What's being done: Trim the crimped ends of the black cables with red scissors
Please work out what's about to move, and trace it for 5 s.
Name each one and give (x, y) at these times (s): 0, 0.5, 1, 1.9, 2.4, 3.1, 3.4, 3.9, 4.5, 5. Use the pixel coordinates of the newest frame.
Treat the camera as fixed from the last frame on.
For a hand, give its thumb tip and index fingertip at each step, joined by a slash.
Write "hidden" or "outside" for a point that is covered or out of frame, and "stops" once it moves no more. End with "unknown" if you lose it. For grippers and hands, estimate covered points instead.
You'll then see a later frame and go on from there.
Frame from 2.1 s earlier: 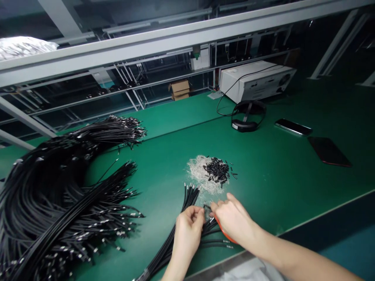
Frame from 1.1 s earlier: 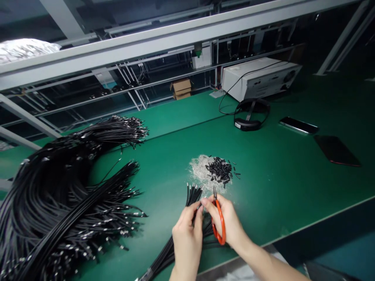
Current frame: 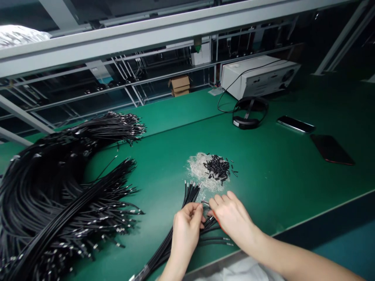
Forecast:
red-handled scissors: (216, 217) (222, 212) (225, 222) (210, 202) (215, 202) (220, 214) (217, 219) (216, 218) (224, 201) (220, 204)
left hand: (204, 204)/(205, 212) (203, 203)/(205, 210) (194, 208)/(194, 209) (177, 209)/(175, 207) (200, 208)/(202, 204) (201, 205)/(204, 212) (202, 205)/(204, 212) (203, 206)/(204, 212) (204, 206)/(203, 209) (200, 207)/(202, 213)
right hand: (212, 210)/(214, 208) (212, 202)/(217, 203) (214, 211)/(218, 213) (200, 192)/(201, 197) (200, 194)/(202, 196) (210, 211)/(216, 204) (209, 214)/(214, 208) (212, 212)/(215, 207) (211, 191)/(211, 189) (205, 193)/(203, 189)

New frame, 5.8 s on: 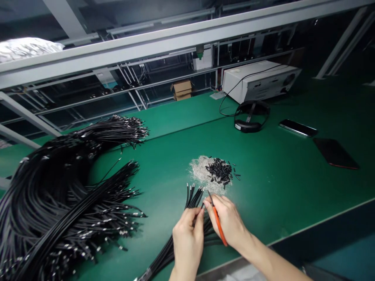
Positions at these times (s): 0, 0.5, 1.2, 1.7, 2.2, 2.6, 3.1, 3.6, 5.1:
red-handled scissors: (216, 217) (212, 220) (220, 220) (219, 218) (228, 208) (225, 214) (232, 219) (217, 206) (216, 216)
left hand: (202, 213)/(204, 214) (204, 211)/(205, 212) (205, 206)/(207, 214) (206, 206)/(207, 214) (208, 208)/(207, 216) (208, 209)/(207, 214) (193, 208)/(194, 210) (189, 211)/(185, 207) (204, 205)/(207, 202)
right hand: (208, 202)/(207, 208) (207, 206)/(208, 212) (211, 220)/(216, 208) (215, 211)/(217, 209) (217, 197)/(218, 201) (210, 202)/(209, 208) (219, 206)/(223, 211) (210, 194)/(212, 203) (211, 200)/(212, 206)

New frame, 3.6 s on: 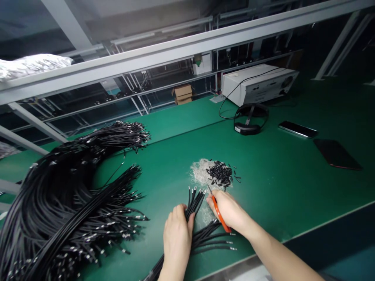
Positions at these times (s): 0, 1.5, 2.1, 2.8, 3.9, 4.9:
red-handled scissors: (217, 208) (217, 219) (220, 213) (231, 214) (229, 218) (226, 213)
small tied bundle of black cables: (171, 247) (178, 243) (179, 243) (180, 244) (181, 242) (178, 244)
left hand: (190, 214)/(186, 210) (205, 208)/(208, 205) (208, 210)/(210, 207) (210, 208)/(213, 213) (212, 205)/(213, 211) (208, 211)/(210, 210)
right hand: (210, 197)/(213, 205) (212, 203)/(212, 209) (213, 198)/(214, 205) (218, 203)/(220, 206) (225, 203)/(225, 208) (213, 201)/(214, 207)

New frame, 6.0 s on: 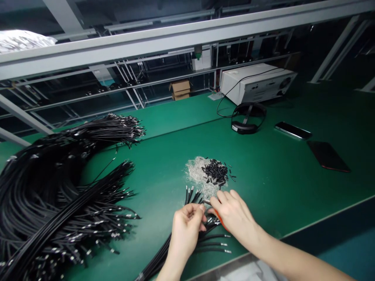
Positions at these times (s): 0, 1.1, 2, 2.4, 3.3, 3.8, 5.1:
red-handled scissors: (217, 215) (226, 213) (218, 202) (214, 206) (218, 213) (215, 215) (223, 210)
left hand: (206, 204)/(207, 212) (209, 212)/(210, 217) (197, 209)/(199, 201) (201, 205)/(203, 197) (200, 199)/(201, 203) (204, 200)/(205, 207) (208, 205)/(208, 206)
right hand: (213, 208)/(215, 206) (214, 202)/(215, 207) (201, 193)/(205, 197) (204, 188)/(206, 197) (207, 202)/(213, 202) (211, 203)/(212, 207) (207, 195)/(205, 197)

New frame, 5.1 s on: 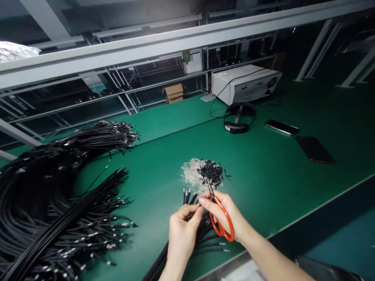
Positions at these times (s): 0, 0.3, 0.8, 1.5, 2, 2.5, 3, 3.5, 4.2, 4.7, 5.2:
red-handled scissors: (219, 211) (218, 217) (219, 215) (219, 216) (213, 217) (217, 213) (220, 223) (217, 219) (226, 216) stops
left hand: (204, 208)/(204, 208) (201, 211)/(203, 209) (201, 213)/(202, 208) (202, 211)/(203, 210) (202, 211)/(204, 207) (203, 210)/(204, 207) (205, 208)/(205, 210) (206, 207)/(206, 210) (207, 212)/(204, 211) (205, 210)/(205, 214) (204, 210)/(208, 218)
right hand: (203, 197)/(201, 200) (204, 201)/(205, 208) (205, 200)/(204, 204) (205, 202)/(205, 203) (209, 204)/(211, 211) (207, 201)/(208, 205) (214, 216)/(218, 210) (215, 208)/(217, 209) (209, 205)/(209, 210) (207, 205)/(207, 209) (209, 202)/(209, 206)

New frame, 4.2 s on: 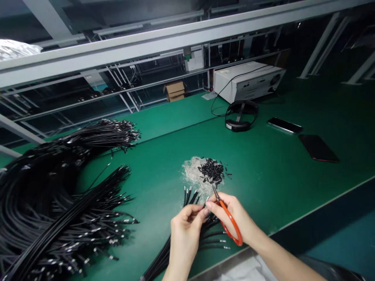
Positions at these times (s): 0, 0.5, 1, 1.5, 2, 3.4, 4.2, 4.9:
red-handled scissors: (226, 214) (224, 213) (225, 213) (224, 210) (219, 216) (226, 212) (210, 216) (217, 216)
left hand: (207, 209)/(205, 209) (205, 208)/(206, 212) (204, 208)/(208, 215) (205, 209)/(204, 209) (205, 208)/(207, 213) (192, 208)/(192, 208) (201, 210)/(204, 208) (202, 212)/(203, 215)
right hand: (209, 202)/(209, 208) (207, 203)/(207, 207) (209, 200)/(209, 203) (209, 198)/(211, 199) (214, 204)/(216, 209) (215, 200)/(217, 201) (204, 199)/(206, 206) (204, 198)/(204, 208)

